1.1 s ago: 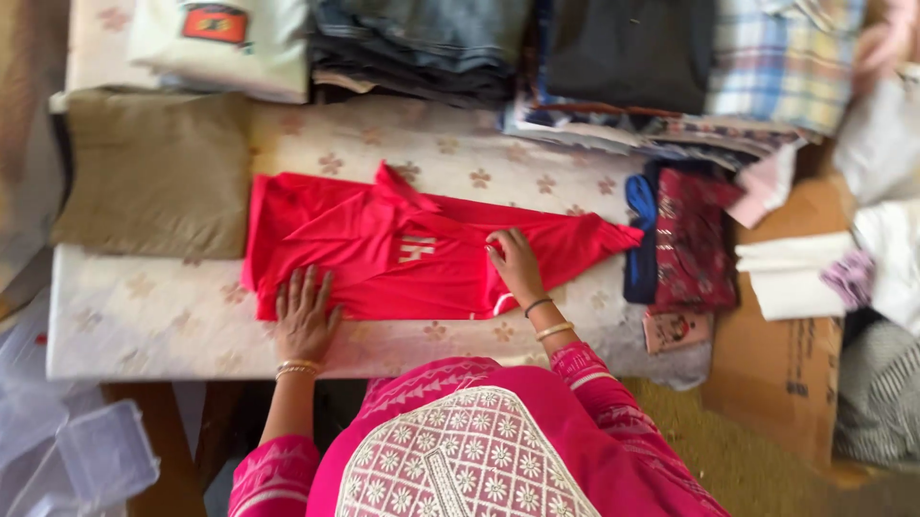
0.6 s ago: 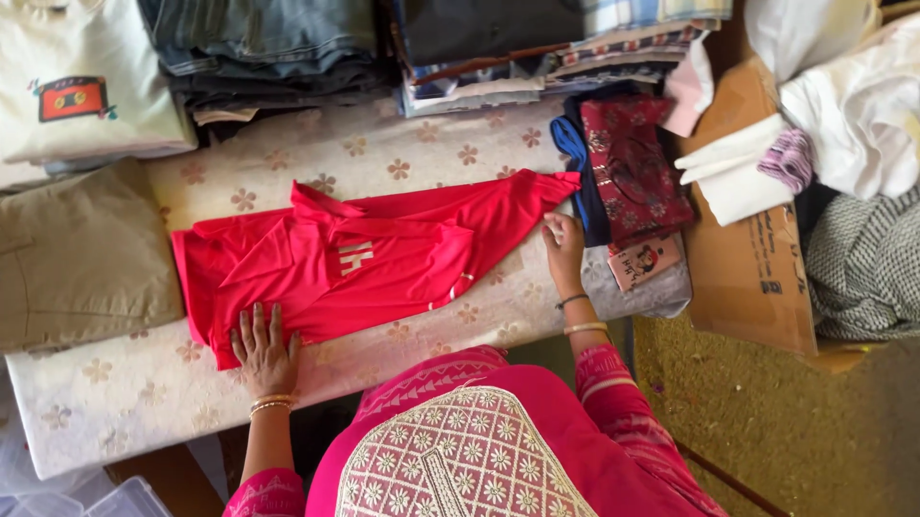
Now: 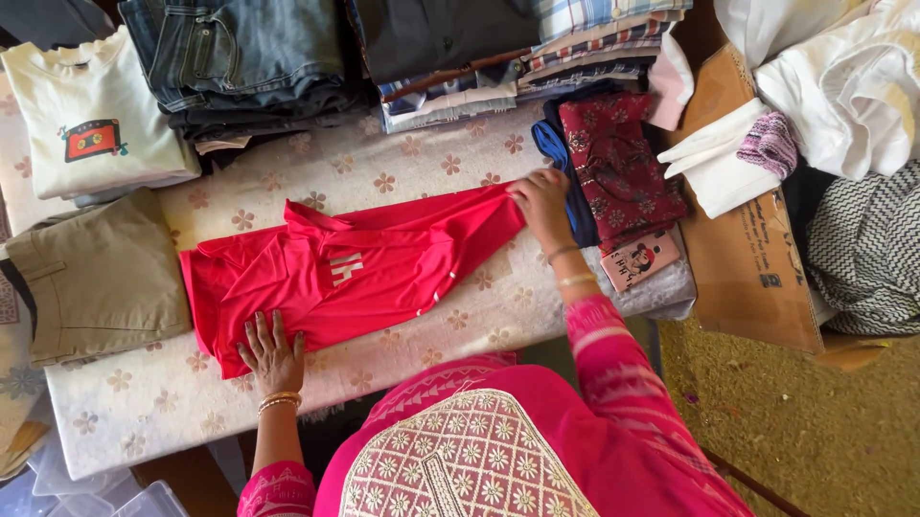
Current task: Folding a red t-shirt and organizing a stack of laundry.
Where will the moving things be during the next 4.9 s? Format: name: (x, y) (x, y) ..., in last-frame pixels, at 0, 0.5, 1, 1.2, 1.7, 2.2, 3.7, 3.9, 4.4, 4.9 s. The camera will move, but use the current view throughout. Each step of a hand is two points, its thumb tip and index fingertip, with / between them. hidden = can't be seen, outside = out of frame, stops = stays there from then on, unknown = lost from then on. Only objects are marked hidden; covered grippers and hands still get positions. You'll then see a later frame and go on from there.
red t-shirt: (355, 266) (373, 258) (370, 259) (370, 260) (371, 263) (372, 263) (371, 268) (369, 269) (379, 273) (379, 280)
left hand: (301, 333)/(274, 309) (300, 329)/(270, 306) (296, 330)/(267, 307) (296, 330)/(267, 306) (298, 330)/(267, 306) (297, 328)/(267, 305) (361, 332)/(371, 320) (369, 336)/(372, 327) (335, 343)/(311, 316) (271, 309)/(253, 289)
right hand: (508, 196)/(511, 192) (586, 260)/(586, 250) (525, 247)/(532, 224) (540, 254)/(547, 252) (556, 266)/(562, 260) (543, 255)/(552, 223) (564, 266)/(577, 265) (562, 269)/(575, 269) (486, 296)/(482, 274) (518, 289)/(516, 268)

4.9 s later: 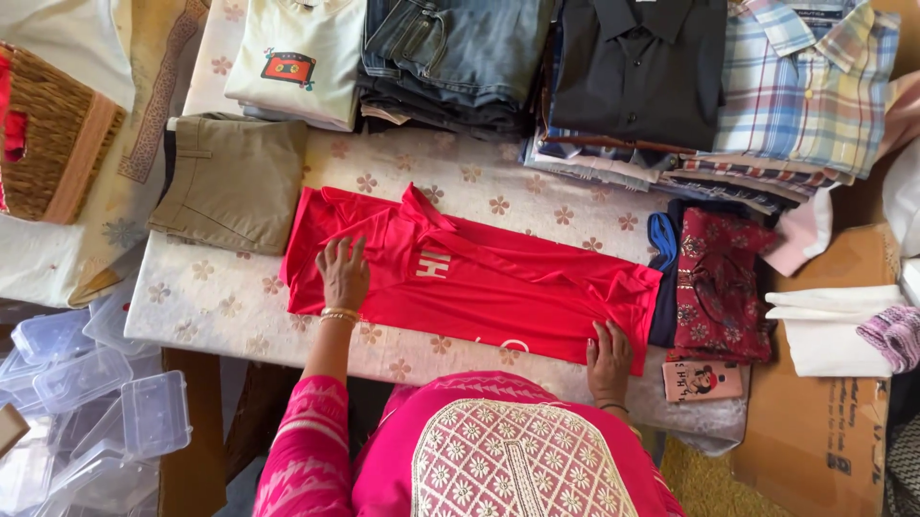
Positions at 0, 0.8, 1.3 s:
red t-shirt: (467, 277) (489, 273) (482, 274)
left hand: (367, 260)/(363, 236) (433, 323)/(436, 295) (427, 322)/(429, 294)
right hand: (589, 341)/(596, 321) (628, 329)/(643, 311) (626, 333)/(642, 316)

